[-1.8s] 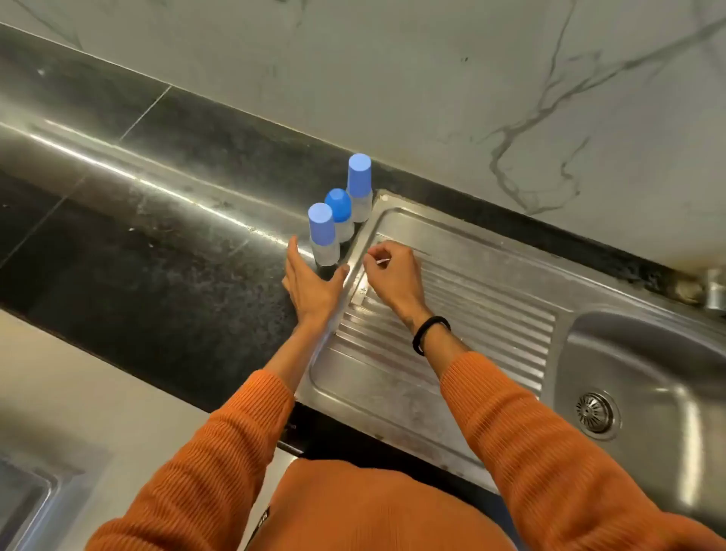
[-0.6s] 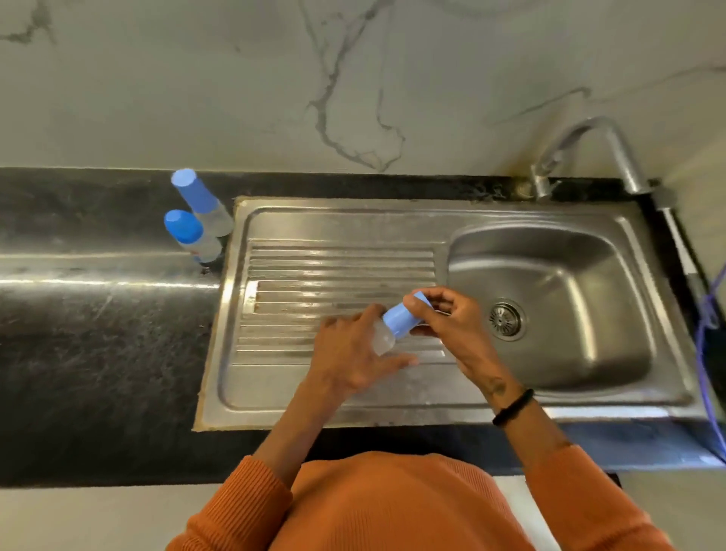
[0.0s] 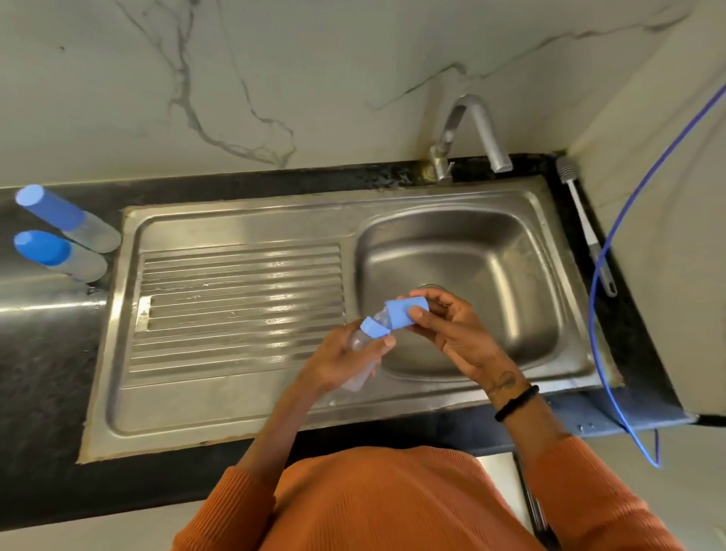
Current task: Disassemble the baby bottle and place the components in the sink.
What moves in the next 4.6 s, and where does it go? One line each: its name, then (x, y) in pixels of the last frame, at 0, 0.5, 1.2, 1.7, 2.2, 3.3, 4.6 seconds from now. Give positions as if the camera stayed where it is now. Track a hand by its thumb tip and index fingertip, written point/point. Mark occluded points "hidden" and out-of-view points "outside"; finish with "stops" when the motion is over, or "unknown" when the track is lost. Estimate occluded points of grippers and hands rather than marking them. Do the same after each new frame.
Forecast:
clear baby bottle body: (358, 358) (390, 353) (395, 338) (393, 343) (374, 354) (343, 342) (410, 336)
light blue flat-topped bottle cap: (407, 311) (446, 324) (427, 304) stops
light blue screw ring: (374, 328) (395, 322) (420, 322) (420, 337) (393, 353) (378, 316) hidden
clear bottle nipple: (383, 316) (396, 307) (430, 313) hidden hidden (393, 307) hidden
left hand: (395, 341)/(385, 344) (410, 342)/(399, 338) (417, 339)/(403, 323) (417, 375)/(400, 326) (377, 377)/(374, 344) (360, 309)/(379, 359) (355, 301)/(369, 315)
right hand: (413, 311)/(409, 299) (442, 316)/(442, 320) (459, 306)/(450, 317) (414, 324)/(412, 337) (386, 334)/(386, 344) (379, 329)/(371, 316) (404, 336)/(427, 335)

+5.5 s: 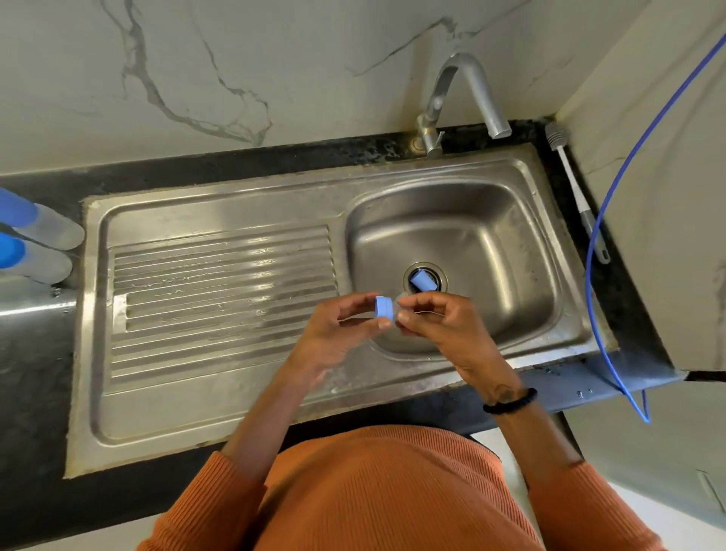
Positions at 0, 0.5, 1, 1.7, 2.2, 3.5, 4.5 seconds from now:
light blue screw ring: (385, 309) (378, 324) (385, 304) (385, 300) (398, 314) hidden hidden
clear bottle nipple: (400, 309) (393, 329) (398, 309) (376, 308) (372, 313) hidden hidden
left hand: (390, 321)/(384, 297) (381, 342)/(378, 313) (388, 315)/(387, 293) (383, 304)/(379, 291) (392, 325)/(370, 303) (383, 307)/(373, 281) (243, 276)/(237, 268)
right hand: (399, 315)/(401, 302) (386, 334)/(383, 324) (397, 309)/(386, 303) (394, 312)/(391, 301) (399, 316)/(402, 302) (401, 295)/(398, 297) (287, 238)/(287, 241)

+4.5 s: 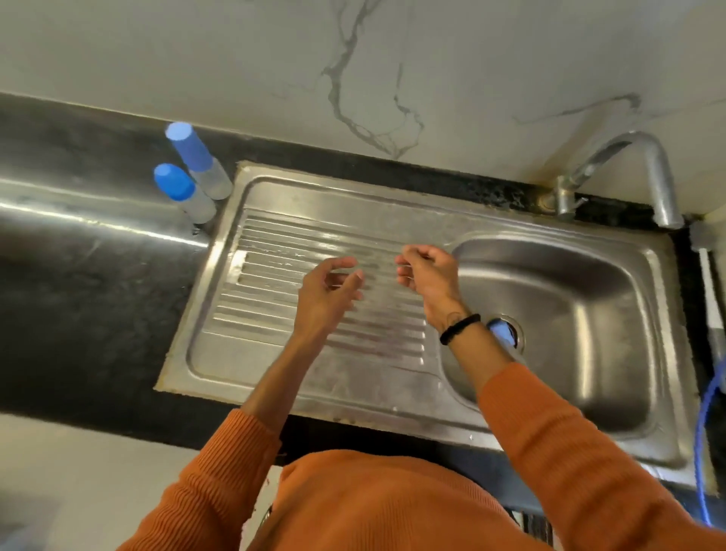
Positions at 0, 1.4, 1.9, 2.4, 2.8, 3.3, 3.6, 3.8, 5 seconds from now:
clear printed baby bottle body: (197, 206) (277, 261) (399, 306) (442, 340) (443, 341) (444, 348) (454, 363) (461, 356) (475, 397)
deep blue domed bottle cap: (174, 181) (300, 228) (444, 293) (476, 332) (494, 335) (498, 335) (486, 359) (485, 348) hidden
sky blue screw ring: hidden hidden hidden hidden (445, 341) (441, 343) (449, 345) (455, 343) (475, 381)
clear bottle nipple: hidden hidden hidden hidden hidden (452, 334) (460, 333) (467, 331) (495, 371)
left hand: (361, 274)/(355, 264) (303, 268)/(282, 236) (422, 335)/(408, 283) (470, 356)/(435, 321) (458, 361)/(438, 331) (462, 362)/(428, 341) (467, 360)/(443, 347) (468, 364)/(448, 340) (468, 390)/(466, 406)
right hand: (404, 251)/(402, 254) (320, 212)/(317, 218) (434, 309)/(437, 274) (448, 336)/(443, 312) (466, 330)/(456, 316) (477, 324)/(474, 326) (468, 347)/(473, 349) (474, 349)/(475, 354) (476, 392)/(467, 359)

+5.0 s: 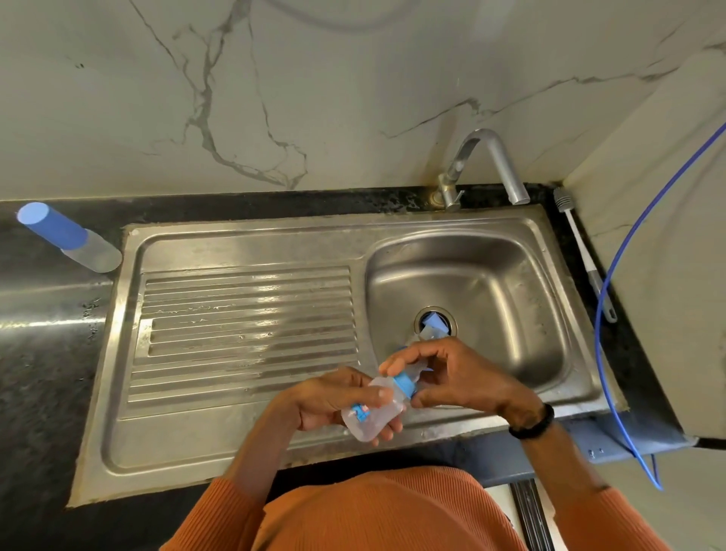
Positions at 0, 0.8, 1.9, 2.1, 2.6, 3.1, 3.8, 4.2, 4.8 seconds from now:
clear printed baby bottle body: (373, 411) (388, 336) (412, 313) stops
sky blue screw ring: (403, 384) hidden (419, 352) (410, 350) (391, 358) (388, 352) (402, 344) (428, 351) (459, 340)
clear bottle nipple: (417, 369) hidden (421, 351) (413, 350) (405, 358) (399, 353) (413, 346) (418, 346) (454, 349)
left hand: (397, 396)/(403, 410) (392, 315)/(400, 328) (409, 353)/(399, 329) (422, 365)/(414, 331) (392, 364)/(390, 337) (388, 354)/(386, 332) (400, 342)/(402, 324) (434, 352)/(434, 329) (457, 337)/(456, 331)
right hand: (405, 395)/(390, 366) (397, 352)/(399, 349) (429, 355)/(413, 343) (413, 366)/(408, 342) (403, 364)/(404, 350) (394, 351)/(393, 352) (409, 347)/(406, 349) (432, 366)/(423, 357) (472, 349)/(458, 343)

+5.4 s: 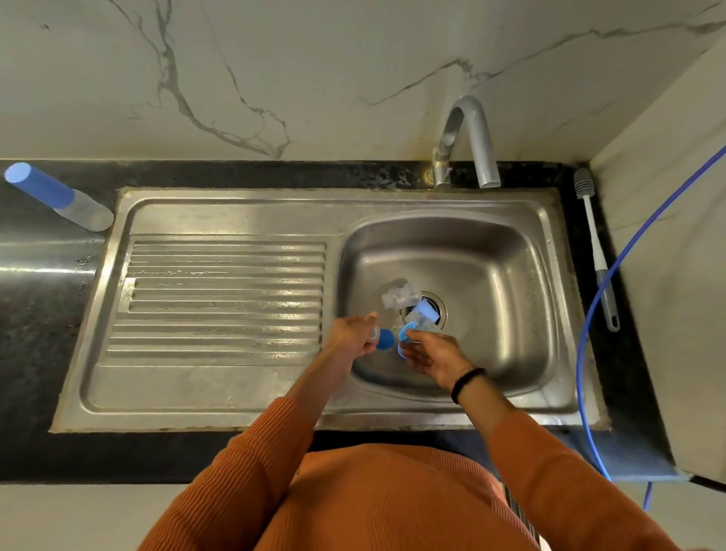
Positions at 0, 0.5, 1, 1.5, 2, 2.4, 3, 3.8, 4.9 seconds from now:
clear baby bottle body: (87, 212) (87, 212) (87, 212) (87, 212) (79, 207) (184, 264) (362, 336) (372, 358) (378, 347)
light blue flat-topped bottle cap: (32, 182) (32, 182) (32, 182) (32, 182) (6, 173) (78, 204) (376, 341) (443, 316) (405, 314)
light blue screw ring: (60, 197) (60, 197) (60, 197) (60, 197) (53, 190) (152, 227) (379, 330) (387, 328) (398, 327)
left hand: (377, 312)/(378, 325) (360, 292)/(359, 300) (260, 285)/(271, 290) (62, 214)/(15, 213) (58, 177)/(43, 181) (130, 206)/(151, 234) (380, 357)/(366, 339) (398, 328)/(390, 343) (403, 355)/(389, 327)
right hand: (404, 334)/(403, 337) (407, 323)/(406, 326) (343, 278)/(340, 278) (115, 207)/(116, 205) (95, 198)/(107, 192) (149, 251)/(173, 245) (384, 314)/(382, 324) (434, 299)/(429, 307) (383, 322)/(389, 332)

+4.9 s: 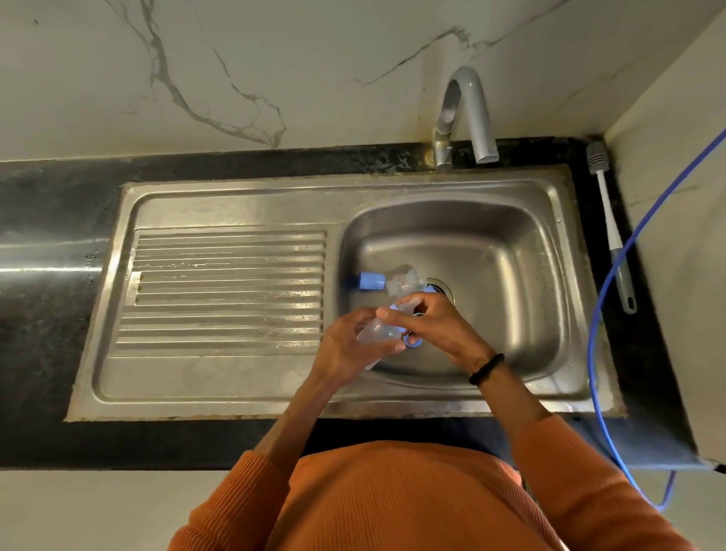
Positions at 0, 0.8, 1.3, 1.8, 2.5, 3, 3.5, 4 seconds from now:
clear baby bottle body: (379, 334) (382, 351) (382, 340) (383, 347) (382, 327) (376, 309) (379, 285) (379, 285)
light blue screw ring: (398, 314) (407, 318) (415, 313) (410, 321) (426, 320) (429, 319) (395, 322) (394, 331)
clear bottle nipple: hidden (423, 309) (429, 300) (425, 311) (438, 311) (442, 308) (427, 320) (410, 332)
left hand: (403, 342)/(389, 314) (394, 331)/(400, 351) (385, 310)/(410, 357) (388, 317)/(404, 366) (394, 312)/(392, 325) (390, 312)/(369, 314) (401, 334)/(386, 311) (400, 338)/(400, 318)
right hand: (381, 309)/(389, 319) (401, 326)/(400, 314) (420, 336)/(410, 306) (410, 316)/(406, 305) (429, 311)/(435, 308) (431, 313)/(437, 307) (400, 324)/(405, 321) (406, 334)/(404, 320)

